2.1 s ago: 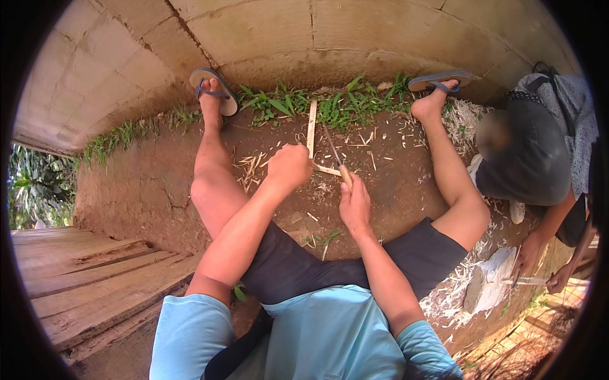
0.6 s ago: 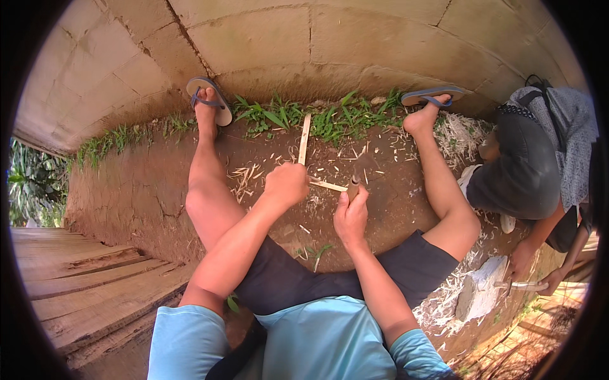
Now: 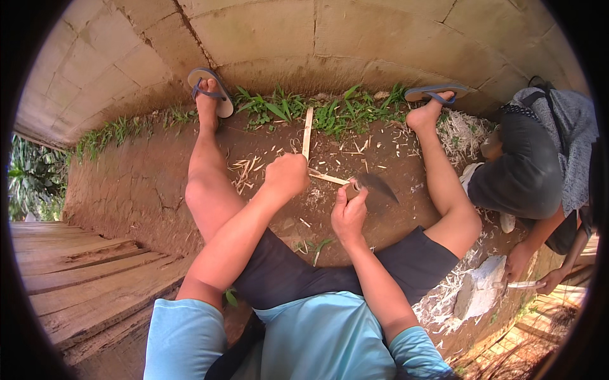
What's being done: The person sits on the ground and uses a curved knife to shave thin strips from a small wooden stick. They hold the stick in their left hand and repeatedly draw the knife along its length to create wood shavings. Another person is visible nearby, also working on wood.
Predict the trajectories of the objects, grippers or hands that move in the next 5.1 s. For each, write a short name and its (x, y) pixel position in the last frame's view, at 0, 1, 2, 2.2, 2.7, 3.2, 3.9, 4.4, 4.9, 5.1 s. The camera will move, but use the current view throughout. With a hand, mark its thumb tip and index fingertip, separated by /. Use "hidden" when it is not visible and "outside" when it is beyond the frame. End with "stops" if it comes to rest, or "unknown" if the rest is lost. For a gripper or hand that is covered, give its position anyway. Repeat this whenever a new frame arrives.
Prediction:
curved knife with wooden handle: (366, 182) (320, 178) (318, 178) (325, 192) (324, 197) (316, 191) (321, 191) stops
thin pale wooden stick: (313, 172) (310, 171) (311, 172) (310, 174) (312, 172) (311, 172) (300, 173) stops
left hand: (306, 174)/(297, 172) (299, 173)/(294, 171) (298, 177)/(294, 175) (298, 177)/(294, 174) (304, 178)/(295, 178) (300, 181)/(288, 181) (292, 174)/(278, 185) (291, 177)/(279, 180) (287, 185)/(280, 182) (289, 185)/(282, 181)
right hand: (339, 189)/(348, 183) (326, 208)/(336, 206) (326, 200)/(331, 196) (334, 213)/(339, 207) (328, 218)/(336, 217) (322, 220)/(328, 218) (323, 214)/(326, 210) (326, 213)/(329, 211) (320, 214)/(322, 210) (320, 210)/(326, 211)

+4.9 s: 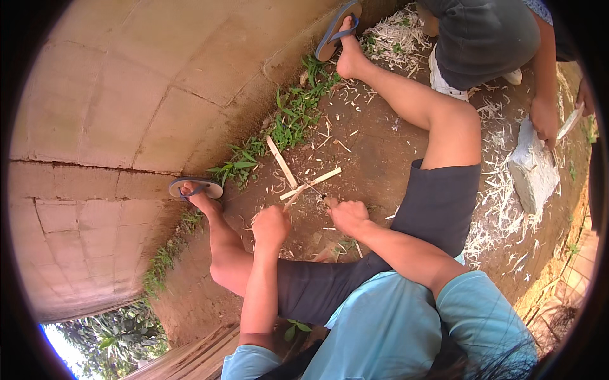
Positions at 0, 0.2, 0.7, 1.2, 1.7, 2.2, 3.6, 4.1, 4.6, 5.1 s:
curved knife with wooden handle: (320, 194) (321, 195) (318, 198) (301, 190) (305, 197) hidden (325, 186) (327, 195) (311, 196) (306, 203)
left hand: (285, 214)/(280, 215) (286, 213)/(281, 214) (282, 214)/(277, 214) (280, 215)/(276, 216) (286, 206)/(278, 204) (284, 194)/(279, 190) (283, 190)/(282, 194) (288, 190)/(284, 193) (286, 197)/(284, 194) (285, 210)/(283, 200)
right hand: (334, 213)/(336, 207) (330, 210)/(338, 206) (332, 212)/(332, 208) (325, 210)/(329, 204) (318, 210)/(320, 203) (320, 199)/(322, 192) (346, 201)/(349, 193) (334, 207)/(341, 199) (332, 216)/(341, 207) (334, 223)/(338, 214)

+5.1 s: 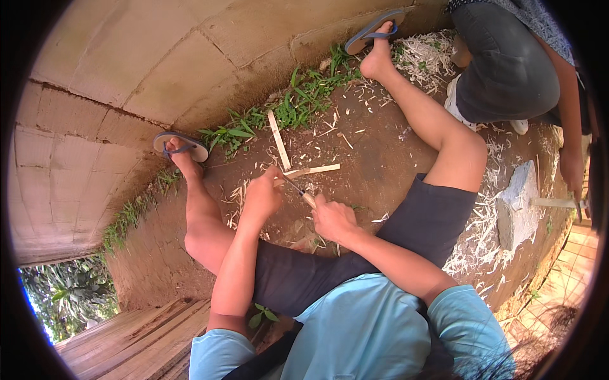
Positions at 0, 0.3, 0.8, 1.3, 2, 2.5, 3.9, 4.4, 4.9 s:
curved knife with wooden handle: (298, 188) (300, 183) (312, 179) (298, 190) (298, 189) (306, 193) outside (271, 42) (267, 106)
thin pale wooden stick: (287, 178) (282, 183) (289, 182) (292, 180) (291, 187) (295, 184) (316, 62) (277, 130) (244, 143)
left hand: (277, 190)/(277, 179) (272, 194)/(274, 185) (284, 189)/(282, 187) (282, 190)/(280, 193) (283, 189)/(282, 191) (287, 193)/(285, 195) (309, 141)/(302, 110) (263, 122)/(283, 114) (230, 136)/(247, 127)
right hand: (322, 215)/(327, 207) (325, 212)/(328, 204) (322, 201)/(325, 189) (319, 217)/(309, 196) (318, 214)/(315, 195) (322, 216)/(317, 195) (320, 13)/(336, 12) (271, 72)/(288, 71) (284, 104)/(278, 82)

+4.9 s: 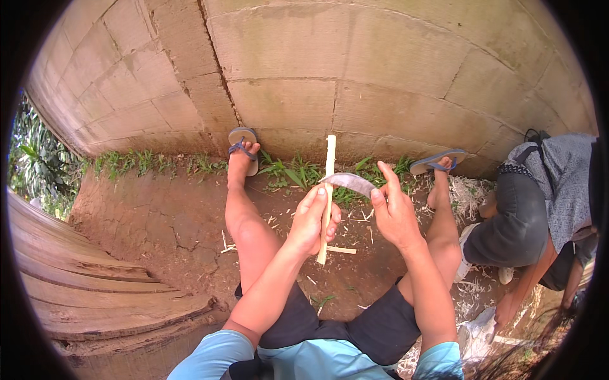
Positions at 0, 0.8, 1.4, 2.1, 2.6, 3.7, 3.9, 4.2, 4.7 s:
curved knife with wooden handle: (360, 185) (340, 190) (355, 189) (360, 186) (352, 197) (346, 210) (342, 202) (395, 168) (339, 209)
thin pale wooden stick: (326, 199) (327, 193) (325, 211) (339, 208) (328, 217) (328, 221) (325, 218) (340, 222) (325, 225)
left hand: (321, 187)/(335, 189) (328, 202)/(333, 193) (325, 204)/(336, 199) (345, 223)/(349, 219) (325, 202)/(337, 207) (328, 210)/(338, 219) (328, 214)/(340, 217) (343, 215)/(352, 216) (327, 213)/(333, 226)
right hand: (373, 193)/(377, 174) (365, 209)/(349, 187) (370, 203)/(367, 184) (381, 196)/(378, 176) (365, 215)/(361, 194) (360, 225)/(352, 206) (366, 216)/(357, 195) (399, 190)/(397, 171) (359, 226)/(348, 204)

